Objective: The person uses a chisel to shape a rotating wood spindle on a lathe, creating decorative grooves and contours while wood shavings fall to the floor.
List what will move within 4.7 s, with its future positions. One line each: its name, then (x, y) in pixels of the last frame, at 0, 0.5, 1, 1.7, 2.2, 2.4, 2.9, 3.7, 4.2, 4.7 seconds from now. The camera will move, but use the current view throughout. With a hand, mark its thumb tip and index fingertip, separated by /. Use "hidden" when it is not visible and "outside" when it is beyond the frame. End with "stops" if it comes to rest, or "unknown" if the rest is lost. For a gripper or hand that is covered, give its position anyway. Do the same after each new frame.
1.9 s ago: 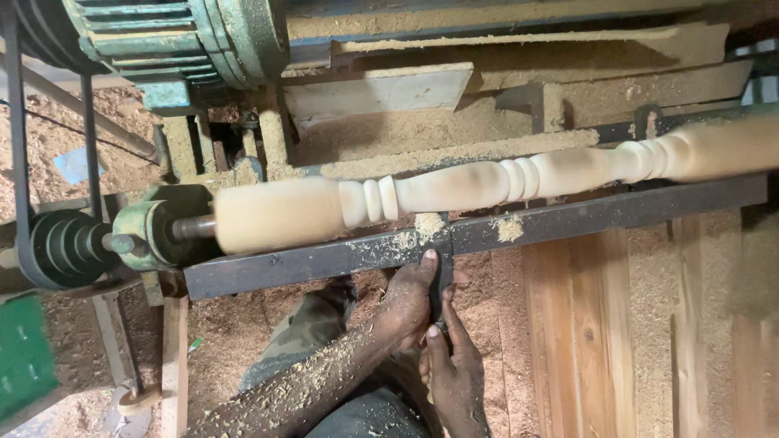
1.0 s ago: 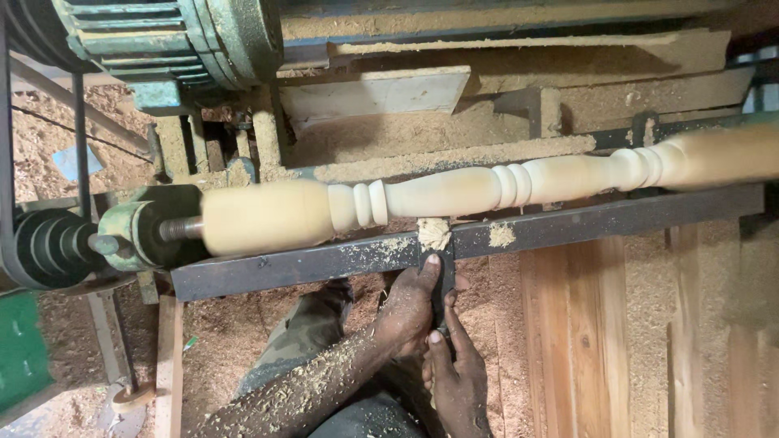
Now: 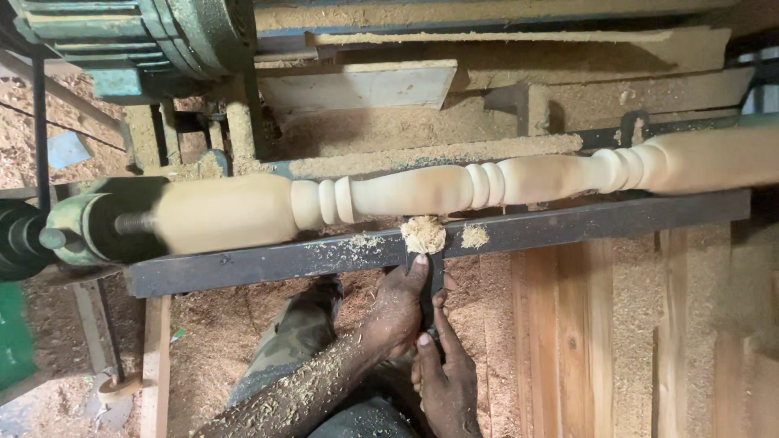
flat metal woodturning chisel: (431, 288) (443, 287) (462, 286) (472, 284) (479, 281) (453, 299) (488, 270) (501, 261) (488, 265) (483, 270)
left hand: (419, 258)/(444, 285) (430, 256)/(456, 281) (447, 256)/(470, 274) (455, 259)/(483, 278) (457, 260)/(486, 267) (416, 299)/(466, 310) (456, 260)/(474, 260) (472, 251)/(493, 259) (463, 251)/(481, 263) (458, 254)/(476, 269)
right hand: (421, 337)/(439, 299) (434, 332)/(449, 298) (457, 334)/(467, 296) (471, 331)/(477, 296) (482, 331)/(488, 298) (502, 350)/(501, 317) (518, 316)/(511, 279) (526, 302)/(522, 273) (510, 311)/(510, 286) (498, 320)/(502, 292)

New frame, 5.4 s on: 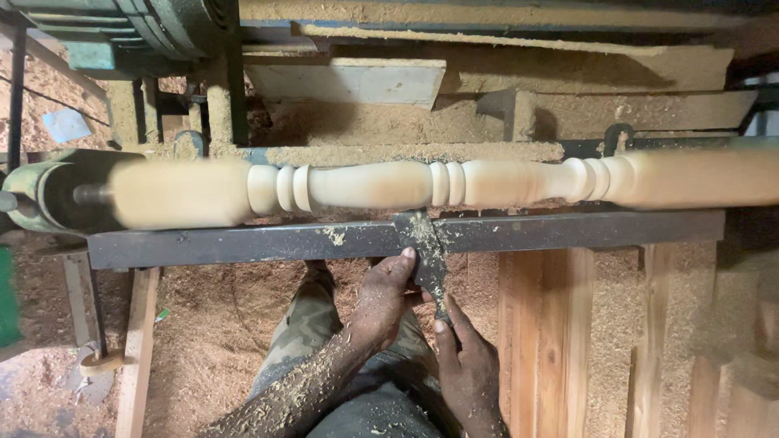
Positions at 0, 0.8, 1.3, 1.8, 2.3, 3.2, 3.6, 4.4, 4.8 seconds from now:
right hand: (438, 323)/(451, 293) (427, 324)/(443, 303) (423, 324)/(438, 300) (416, 325)/(432, 307) (422, 327)/(436, 305) (448, 325)/(458, 297) (456, 319)/(464, 292) (457, 325)/(465, 297) (437, 331)/(448, 301)

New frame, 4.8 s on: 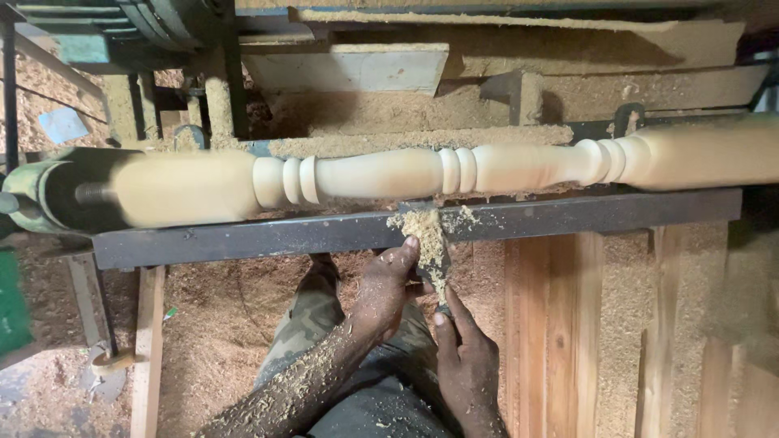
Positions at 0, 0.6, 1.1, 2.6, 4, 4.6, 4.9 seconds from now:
flat metal woodturning chisel: (433, 263) (420, 261) (404, 260) (474, 257) (486, 245) (494, 242) (498, 244)
left hand: (411, 240)/(421, 265) (401, 238)/(415, 258) (388, 236)/(405, 260) (469, 271)/(472, 229) (476, 255)/(476, 214) (490, 257)/(481, 217) (499, 258)/(486, 217)
right hand: (440, 316)/(451, 286) (418, 315)/(436, 288) (401, 313)/(420, 289) (446, 318)/(467, 281) (467, 305)/(481, 275) (480, 304)/(491, 273) (487, 305)/(499, 272)

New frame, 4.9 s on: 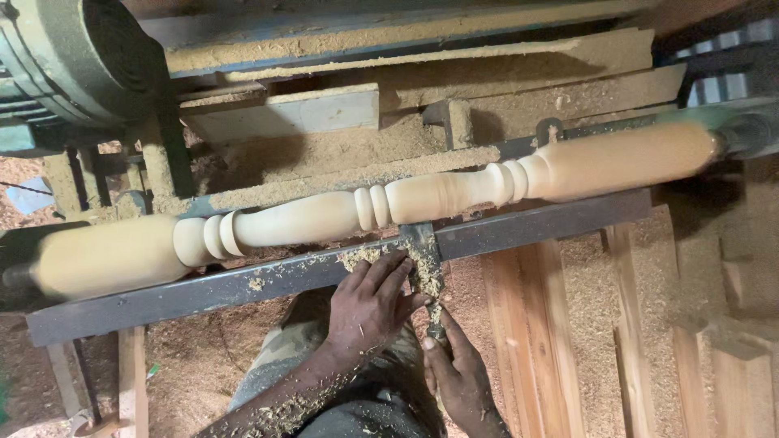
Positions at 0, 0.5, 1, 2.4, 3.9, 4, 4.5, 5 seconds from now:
flat metal woodturning chisel: (428, 281) (425, 280) (423, 281) (416, 281) (471, 275) (473, 275) (483, 273) (489, 273)
left hand: (423, 298)/(406, 260) (422, 299)/(405, 258) (416, 300)/(404, 259) (410, 303)/(401, 260) (457, 261)/(472, 272) (461, 257)/(484, 276) (471, 255)/(493, 279) (474, 253)/(490, 267)
right hand: (427, 343)/(441, 306) (423, 342)/(438, 307) (415, 345)/(431, 311) (402, 343)/(416, 310) (483, 340)/(484, 291) (486, 338)/(486, 291) (497, 335)/(495, 285) (505, 334)/(500, 284)

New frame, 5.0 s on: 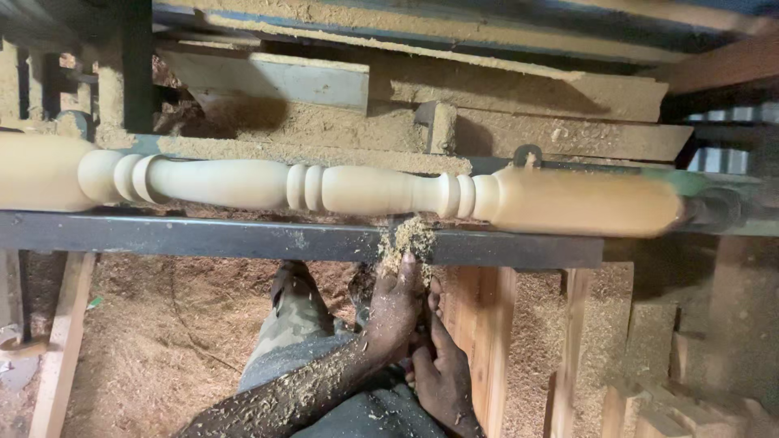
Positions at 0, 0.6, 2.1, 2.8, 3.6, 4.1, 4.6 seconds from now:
flat metal woodturning chisel: (420, 280) (419, 280) (414, 282) (396, 283) (382, 287) (379, 285) (386, 288)
left hand: (408, 256)/(423, 275) (407, 257)/(423, 281) (402, 256)/(417, 279) (384, 260)/(396, 277) (368, 260)/(384, 278) (367, 262)/(382, 283) (373, 263)/(389, 284)
right hand: (420, 345)/(430, 294) (419, 345)/(426, 297) (414, 347)/(421, 296) (397, 345)/(403, 300) (378, 352)/(391, 305) (371, 353)/(382, 308) (380, 352)/(395, 306)

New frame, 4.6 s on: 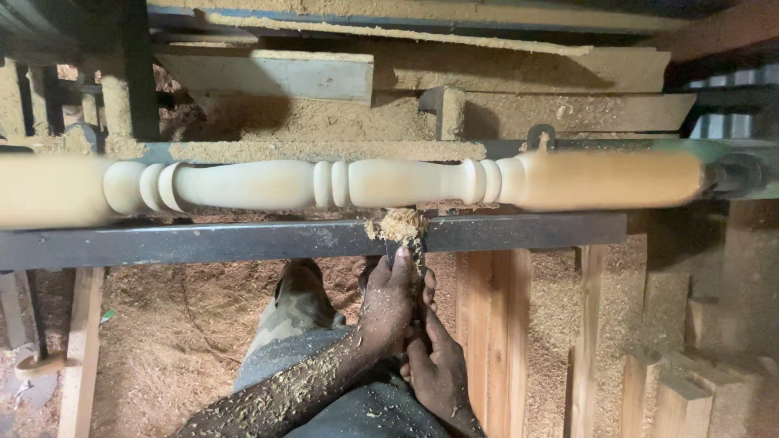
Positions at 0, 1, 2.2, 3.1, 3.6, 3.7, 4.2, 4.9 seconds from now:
flat metal woodturning chisel: (415, 275) (431, 270) (443, 266) (447, 264) (439, 264) (435, 264) (425, 268) (416, 271)
left hand: (402, 250)/(418, 271) (420, 246)/(433, 257) (433, 241)/(446, 253) (438, 240)/(449, 257) (427, 240)/(439, 256) (425, 241)/(437, 255) (413, 245)/(428, 261) (403, 245)/(418, 264)
right hand: (413, 339)/(423, 293) (432, 333)/(436, 289) (447, 331)/(448, 284) (448, 323)/(444, 285) (440, 325)/(444, 282) (438, 326)/(441, 283) (426, 331)/(430, 290) (414, 333)/(421, 292)

